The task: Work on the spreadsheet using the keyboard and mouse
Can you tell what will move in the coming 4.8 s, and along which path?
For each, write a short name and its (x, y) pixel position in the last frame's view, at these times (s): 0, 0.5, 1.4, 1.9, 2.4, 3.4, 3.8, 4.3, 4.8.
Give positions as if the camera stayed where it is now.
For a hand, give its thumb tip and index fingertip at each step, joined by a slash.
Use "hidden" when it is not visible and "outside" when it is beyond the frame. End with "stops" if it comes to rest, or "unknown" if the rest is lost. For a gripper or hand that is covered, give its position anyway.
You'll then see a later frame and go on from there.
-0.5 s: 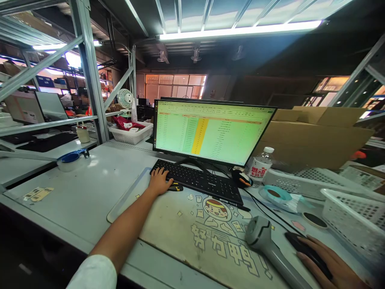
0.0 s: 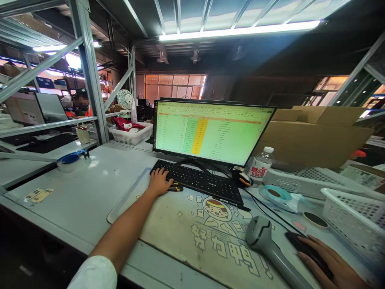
right hand: (300, 252)/(293, 237) (299, 252)/(295, 238) (303, 253)/(302, 237) (304, 253)/(306, 240) (302, 252)/(307, 238) (304, 252)/(308, 238) (303, 251)/(309, 239) (304, 255)/(302, 240) unknown

